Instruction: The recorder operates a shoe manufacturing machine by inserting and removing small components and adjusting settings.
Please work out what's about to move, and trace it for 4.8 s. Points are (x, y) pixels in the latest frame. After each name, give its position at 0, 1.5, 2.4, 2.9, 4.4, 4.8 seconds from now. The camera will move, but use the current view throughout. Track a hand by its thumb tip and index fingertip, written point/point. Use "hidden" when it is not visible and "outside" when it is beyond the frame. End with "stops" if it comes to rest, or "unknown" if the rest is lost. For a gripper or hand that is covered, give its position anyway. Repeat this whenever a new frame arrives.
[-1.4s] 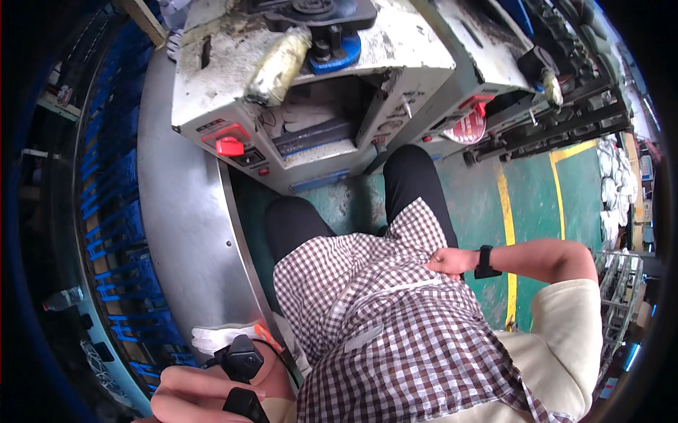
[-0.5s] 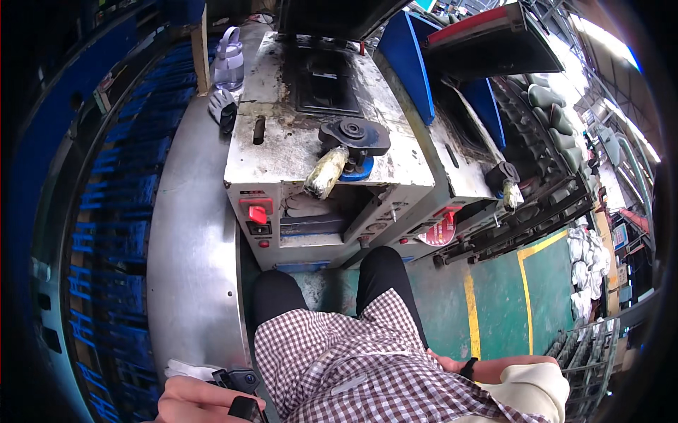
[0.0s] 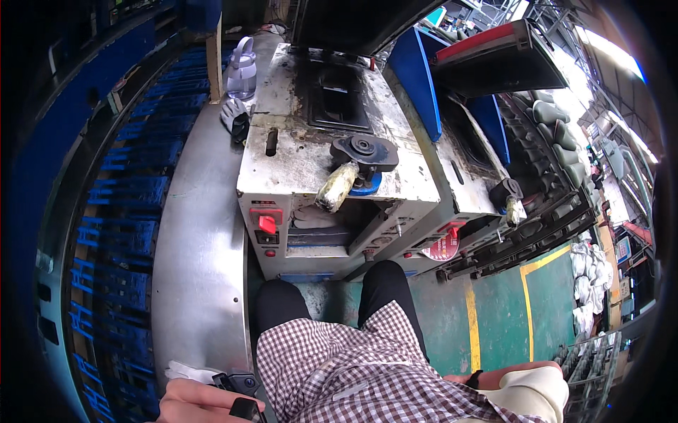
right hand: (426, 371)/(423, 374) (428, 387)/(423, 370) (401, 353)/(420, 363) (400, 354)/(421, 363) (404, 353)/(415, 361) (399, 354)/(423, 363)

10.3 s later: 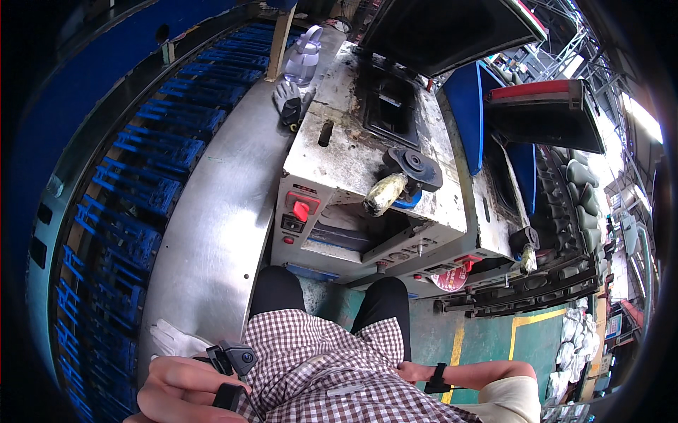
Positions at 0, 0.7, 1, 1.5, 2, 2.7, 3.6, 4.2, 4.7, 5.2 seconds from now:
left hand: outside outside outside outside outside outside outside (210, 381)/(180, 402) (245, 412)/(201, 415) (166, 419)/(133, 399)
right hand: (386, 367)/(406, 381) (386, 368)/(404, 381) (386, 368)/(405, 380) (386, 368)/(404, 380) (386, 368)/(404, 381) (386, 367)/(403, 381) (436, 314)/(436, 313) (412, 259)/(423, 256) (398, 143)/(384, 135) (355, 124)/(331, 130)

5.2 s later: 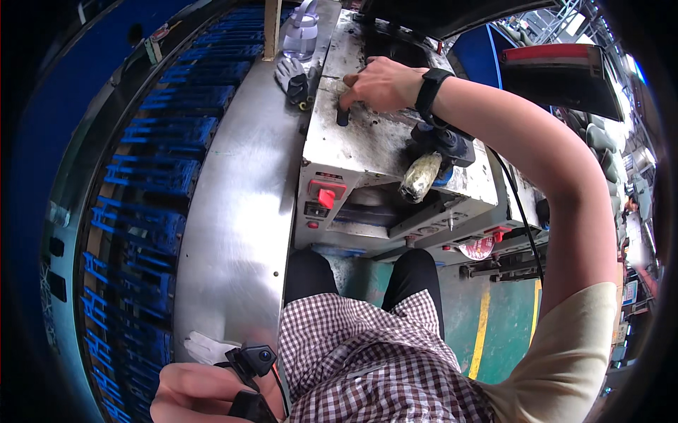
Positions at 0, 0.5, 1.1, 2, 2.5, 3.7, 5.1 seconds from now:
right hand: (372, 97)/(347, 105) (357, 87)/(350, 95) (364, 82)/(359, 83) (464, 217)/(453, 237) (429, 349)/(439, 358) (426, 348)/(436, 349) (425, 348)/(436, 352)

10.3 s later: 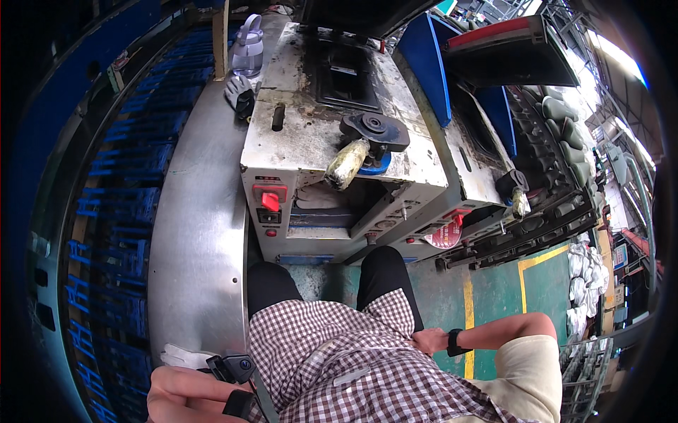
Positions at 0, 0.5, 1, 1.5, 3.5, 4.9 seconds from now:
right hand: (405, 343)/(420, 347) (403, 343)/(421, 347) (406, 343)/(420, 347) (404, 343)/(420, 347) (407, 343)/(419, 345) (411, 339)/(408, 340)

